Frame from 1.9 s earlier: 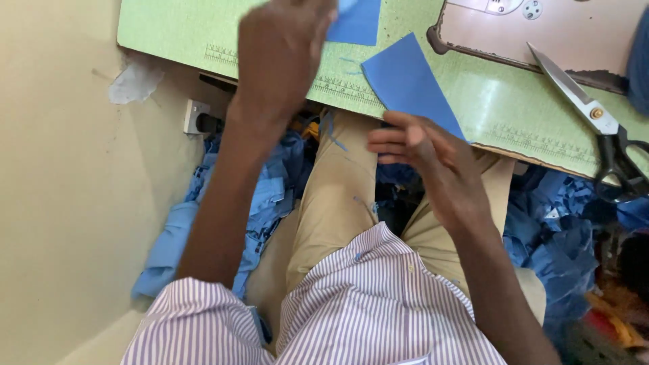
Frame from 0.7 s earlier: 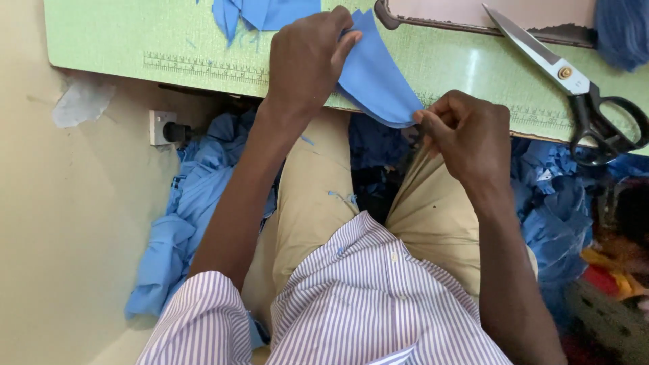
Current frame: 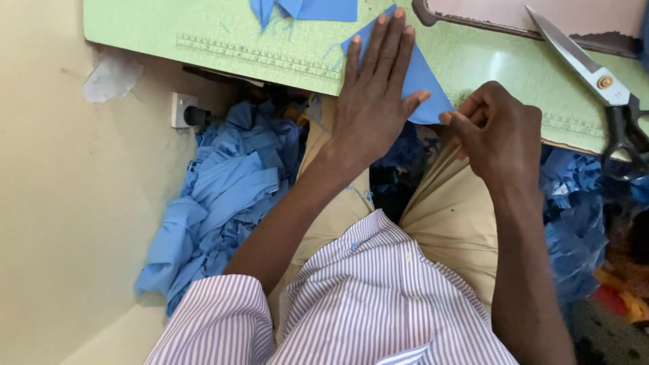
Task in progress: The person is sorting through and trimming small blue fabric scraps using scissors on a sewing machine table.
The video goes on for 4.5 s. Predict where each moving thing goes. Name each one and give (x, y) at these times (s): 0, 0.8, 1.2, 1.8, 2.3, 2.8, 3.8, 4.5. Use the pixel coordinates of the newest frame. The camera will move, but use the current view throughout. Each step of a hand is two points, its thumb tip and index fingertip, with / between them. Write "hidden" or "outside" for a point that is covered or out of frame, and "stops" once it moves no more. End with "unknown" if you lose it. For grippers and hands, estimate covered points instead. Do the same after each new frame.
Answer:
blue curved fabric piece: (418, 77) (373, 73) (373, 73) (373, 73) (373, 73) (373, 73) (373, 73) hidden
blue curved fabric piece: (329, 9) outside outside (355, 32) (381, 97) (410, 133) (406, 88) (415, 77)
left hand: (432, 90)/(412, 32) outside outside unknown
right hand: (441, 113)/(463, 122) (448, 109)/(461, 108) (450, 112)/(460, 113) (430, 120)/(437, 120) (382, 107)/(402, 30) (413, 157)/(425, 100) (436, 140)/(444, 139) (443, 111)/(454, 121)

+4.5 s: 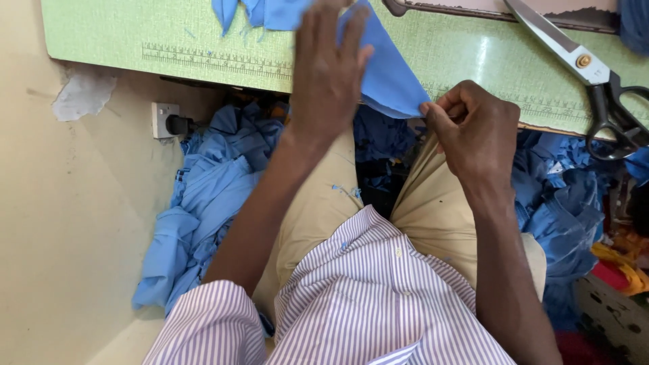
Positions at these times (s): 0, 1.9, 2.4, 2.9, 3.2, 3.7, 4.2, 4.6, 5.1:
blue curved fabric piece: (387, 73) (385, 48) hidden hidden hidden hidden hidden hidden hidden
blue curved fabric piece: (281, 13) (377, 122) (397, 50) (402, 56) (403, 53) (369, 47) stops
blue curved fabric piece: hidden (260, 3) (260, 3) (260, 3) (260, 3) (260, 3) (300, 73) (346, 152) (404, 68)
left hand: (369, 37)/(364, 3) (363, 83)/(360, 71) unknown
right hand: (421, 104)/(433, 114) (393, 163)/(395, 166) (436, 85)/(436, 101) (425, 89)/(441, 105) (420, 111)/(432, 71) (412, 131)/(434, 82) (356, 93)/(337, 77) (343, 136)/(338, 137) (434, 123)/(439, 126)

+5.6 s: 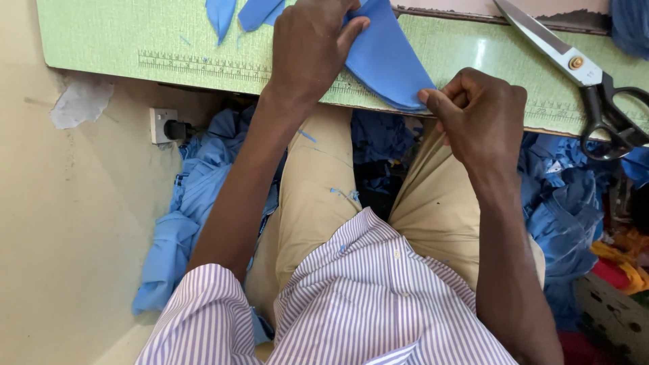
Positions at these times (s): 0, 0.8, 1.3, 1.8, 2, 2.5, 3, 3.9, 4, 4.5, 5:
blue curved fabric piece: (387, 59) (387, 62) (357, 58) stops
blue curved fabric piece: (259, 12) (259, 12) (259, 12) (272, 58) (286, 110) (440, 42) (477, 55) stops
blue curved fabric piece: (220, 17) (220, 17) (220, 17) (224, 13) (225, 12) (229, 8) (255, 10) (355, 127) (372, 131) (352, 139) (388, 64)
left hand: (367, 22)/(353, 10) (391, 65)/(388, 19) (233, 3)/(222, 4) unknown
right hand: (420, 90)/(436, 110) (403, 136)/(414, 96) (416, 129)/(438, 91) (394, 113)/(401, 80) (389, 73)/(374, 56) (438, 30)/(446, 12) (387, 65)/(391, 52) (382, 99)/(380, 94) (414, 105)/(414, 102) (397, 165)/(398, 154) (429, 106)/(424, 131)

